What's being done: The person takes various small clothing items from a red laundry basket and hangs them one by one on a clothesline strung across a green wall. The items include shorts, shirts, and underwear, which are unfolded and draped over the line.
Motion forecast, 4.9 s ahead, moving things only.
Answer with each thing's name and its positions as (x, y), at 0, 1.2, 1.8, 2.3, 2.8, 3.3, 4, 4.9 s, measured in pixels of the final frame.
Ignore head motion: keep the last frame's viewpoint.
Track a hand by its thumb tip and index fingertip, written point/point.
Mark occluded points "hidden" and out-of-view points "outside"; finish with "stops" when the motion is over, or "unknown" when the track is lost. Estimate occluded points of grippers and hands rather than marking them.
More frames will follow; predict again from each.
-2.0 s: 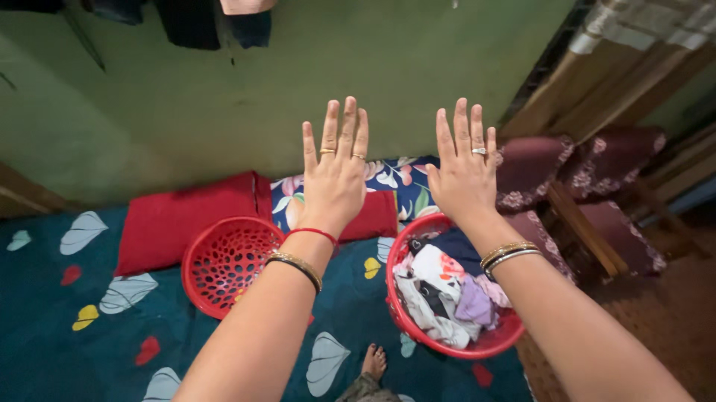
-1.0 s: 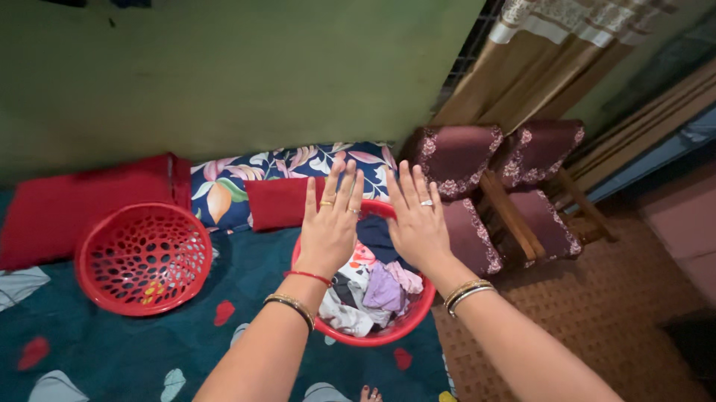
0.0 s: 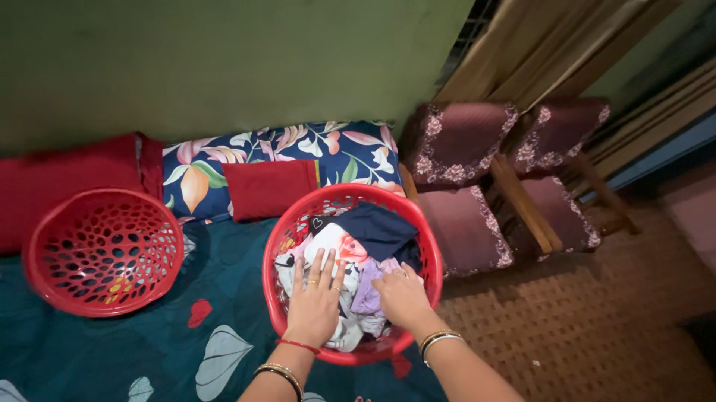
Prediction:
lavender underwear: (369, 286) (386, 291) (364, 255) (321, 258) (283, 261) (179, 253) outside (103, 34)
left hand: (330, 295)/(342, 260) (338, 292)/(350, 262) (335, 266)/(342, 251) (294, 254)/(326, 233) (261, 236)/(291, 223) (172, 215)/(151, 205) outside (80, 1)/outside
right hand: (384, 292)/(375, 283) (394, 289)/(388, 282) (374, 274)/(386, 232) (356, 255)/(351, 238) (314, 246)/(312, 231) (229, 228)/(250, 208) (39, 198)/(107, 184) (191, 6)/outside

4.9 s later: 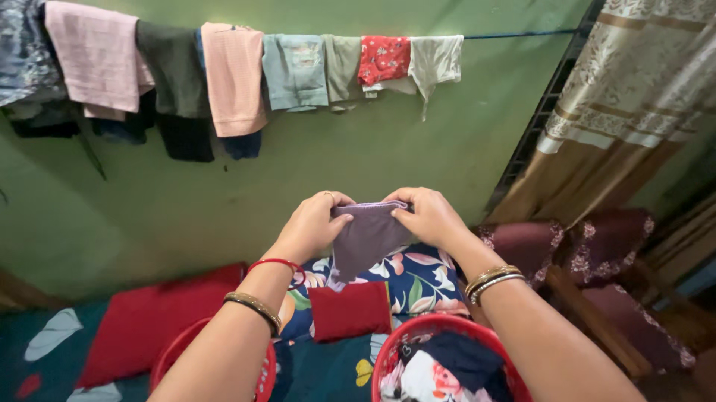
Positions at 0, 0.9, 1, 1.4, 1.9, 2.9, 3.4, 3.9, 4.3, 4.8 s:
lavender underwear: (365, 234) (381, 132) (381, 124) (403, 96) (442, 49) (442, 58) (438, 60) (437, 52) (439, 51) (438, 60)
left hand: (350, 218)/(351, 205) (372, 119)/(366, 117) (372, 108)/(365, 104) (391, 80)/(393, 75) (430, 40)/(427, 30) (430, 62)/(429, 55) (425, 66)/(426, 55) (419, 81)/(431, 59) (413, 93)/(424, 73) (392, 95)/(404, 69)
right hand: (395, 213)/(388, 202) (411, 116)/(407, 114) (411, 108)/(408, 103) (438, 80)/(436, 72) (467, 26)/(466, 18) (440, 40)/(441, 44) (438, 43)/(444, 43) (430, 79)/(446, 44) (429, 87)/(443, 58) (409, 92)/(428, 63)

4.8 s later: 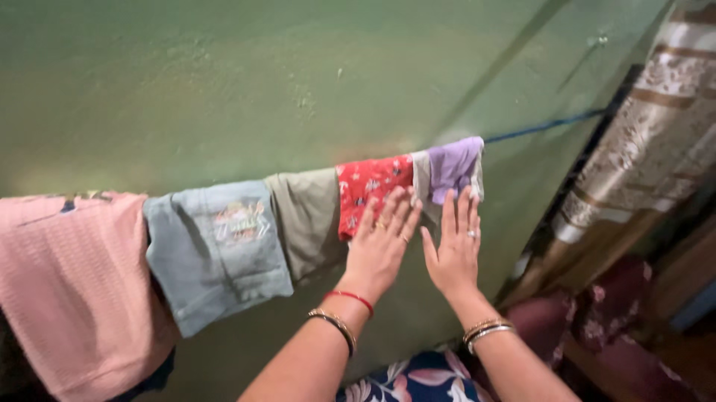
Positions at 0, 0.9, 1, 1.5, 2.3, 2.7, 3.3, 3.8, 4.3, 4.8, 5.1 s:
left hand: (398, 237)/(416, 200) (340, 352)/(360, 304) (352, 366)/(375, 319) outside outside outside outside outside outside outside outside
right hand: (423, 229)/(453, 190) (414, 368)/(452, 316) (425, 384)/(465, 330) outside outside outside outside outside outside outside outside

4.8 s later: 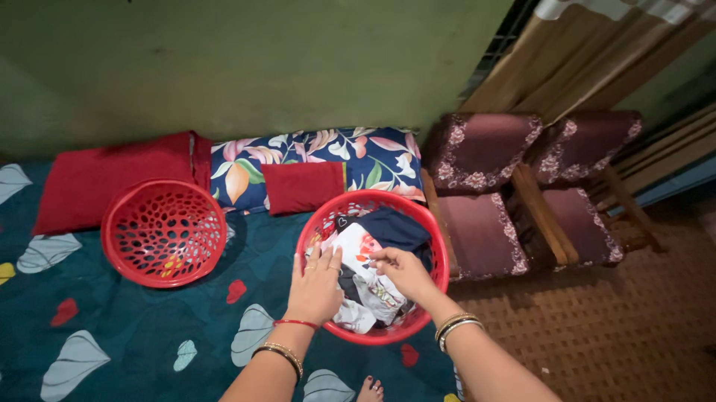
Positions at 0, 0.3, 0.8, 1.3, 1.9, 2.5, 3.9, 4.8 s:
light pink underwear: (415, 279) (415, 279) (415, 279) (415, 279) (415, 279) (427, 287) (282, 215) (290, 73)
left hand: (334, 289)/(337, 247) (313, 293)/(314, 261) (306, 296)/(308, 266) (308, 295)/(311, 271) (341, 288)/(336, 253) (348, 292)/(347, 263) (262, 199)/(270, 187) (269, 34)/(268, 15)
right hand: (379, 266)/(372, 258) (362, 283)/(358, 277) (340, 300)/(341, 292) (328, 296)/(332, 280) (372, 293)/(374, 288) (392, 293)/(398, 275) (295, 197)/(298, 185) (304, 50)/(305, 46)

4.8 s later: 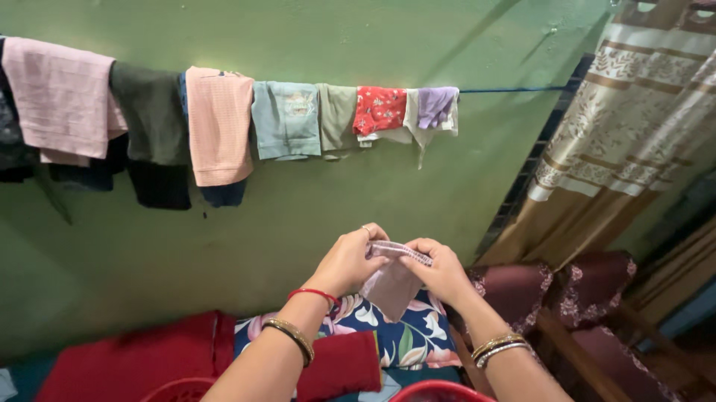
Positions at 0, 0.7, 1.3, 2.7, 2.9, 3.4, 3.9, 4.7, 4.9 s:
light pink underwear: (394, 281) (381, 195) (406, 115) (411, 123) (411, 122) (403, 112) (405, 110) (400, 101) (400, 104)
left hand: (386, 260)/(382, 244) (363, 177)/(368, 165) (380, 97)/(380, 93) (397, 120)/(392, 107) (396, 122)/(391, 106) (394, 110)/(402, 83) (391, 140)/(406, 103) (395, 145)/(413, 117) (395, 143)/(408, 121)
right hand: (402, 260)/(399, 254) (405, 192)/(405, 183) (426, 95)/(427, 91) (404, 98)/(409, 105) (404, 99)/(406, 102) (408, 95)/(408, 79) (400, 133)/(426, 97) (413, 139)/(434, 109) (405, 146)/(415, 112)

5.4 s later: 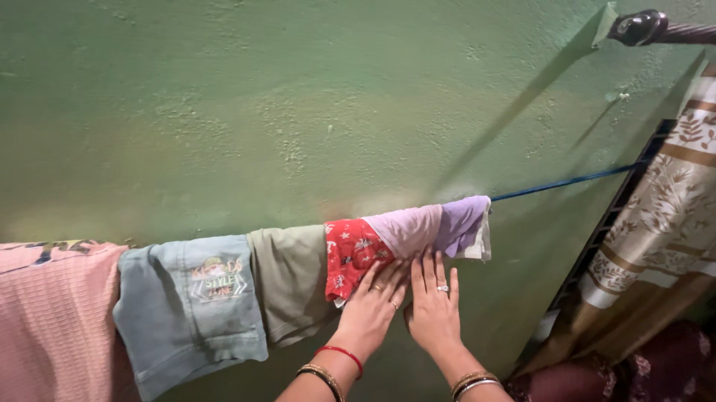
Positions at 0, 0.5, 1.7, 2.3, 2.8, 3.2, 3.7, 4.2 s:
left hand: (389, 306)/(403, 275) (367, 345)/(385, 306) outside outside outside outside outside outside
right hand: (413, 303)/(419, 255) (393, 347)/(407, 290) outside outside outside outside outside outside

